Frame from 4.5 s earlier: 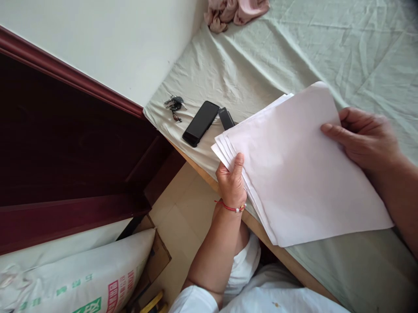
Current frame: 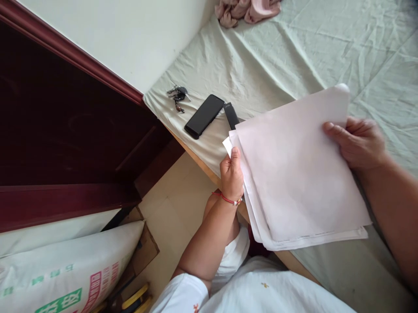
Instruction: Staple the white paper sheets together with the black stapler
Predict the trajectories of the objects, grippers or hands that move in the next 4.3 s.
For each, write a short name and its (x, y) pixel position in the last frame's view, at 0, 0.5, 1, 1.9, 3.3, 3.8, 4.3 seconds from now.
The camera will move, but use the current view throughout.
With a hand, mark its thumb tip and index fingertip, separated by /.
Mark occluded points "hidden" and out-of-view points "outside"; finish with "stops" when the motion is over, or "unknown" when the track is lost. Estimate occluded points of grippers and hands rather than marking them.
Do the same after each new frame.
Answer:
stack of white paper sheets: (298, 170) (297, 179) (255, 130) (293, 90) (309, 137) (321, 117) (320, 137)
left hand: (234, 146)/(241, 159) (244, 147)/(249, 149) (202, 143)/(201, 138) (240, 122)/(236, 111) unknown
right hand: (324, 127)/(319, 131) (313, 134)/(314, 143) (347, 117)/(315, 117) (329, 133)/(327, 115) (333, 145)/(326, 126) (346, 142)/(347, 124) (356, 137)/(339, 120)

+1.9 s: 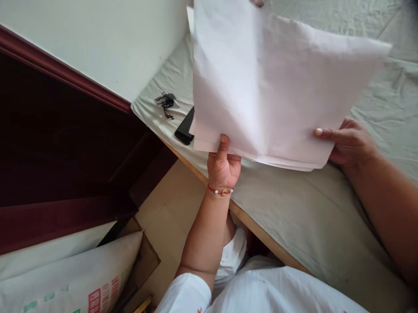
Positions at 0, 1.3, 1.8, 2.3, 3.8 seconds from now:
stack of white paper sheets: (274, 94) (295, 137) (302, 118) (303, 136) (279, 130)
right hand: (312, 132)/(309, 115) (317, 143)/(311, 124) (326, 140)/(327, 122) (333, 135)/(319, 119) (322, 165)/(318, 156)

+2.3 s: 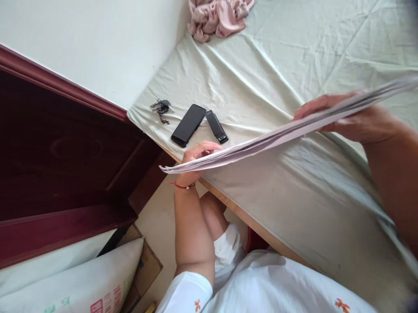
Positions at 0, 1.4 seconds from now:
stack of white paper sheets: (287, 133) (268, 129)
left hand: (221, 162)/(220, 153) (219, 143)/(221, 156)
right hand: (311, 130)/(301, 117) (308, 158)/(306, 151)

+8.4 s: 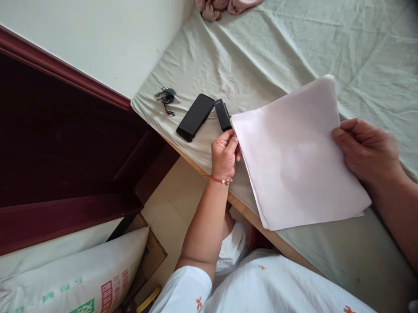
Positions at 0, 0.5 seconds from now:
left hand: (243, 129)/(243, 133) (229, 130)/(241, 133)

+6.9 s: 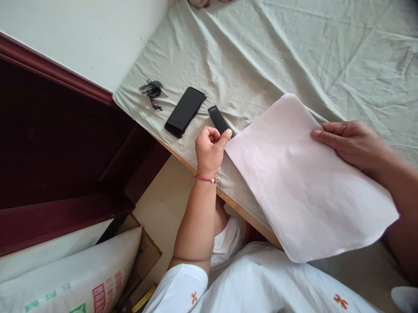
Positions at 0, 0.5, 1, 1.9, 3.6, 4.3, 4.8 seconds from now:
stack of white paper sheets: (306, 180) (312, 187) (313, 184) (307, 178) (299, 171) (296, 171) (302, 155)
left hand: (233, 127)/(218, 139) (224, 126)/(217, 141) (233, 142)/(220, 143) (232, 130)/(230, 127) unknown
right hand: (310, 135)/(310, 143) (313, 134)/(311, 138) (313, 135)/(311, 138) (313, 135)/(311, 140) (309, 135)/(311, 145) (306, 138)/(310, 145) (333, 129)/(324, 125)

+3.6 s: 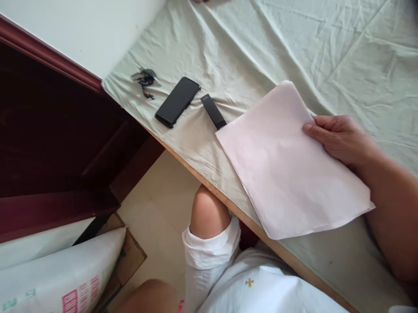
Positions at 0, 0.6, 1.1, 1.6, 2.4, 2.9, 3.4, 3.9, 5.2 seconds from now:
stack of white paper sheets: (291, 165) (287, 165) (294, 147) (287, 148) (288, 155) (288, 154) (290, 157) (293, 161) (296, 168)
right hand: (300, 129)/(303, 138) (297, 130)/(301, 138) (323, 119)/(315, 118) unknown

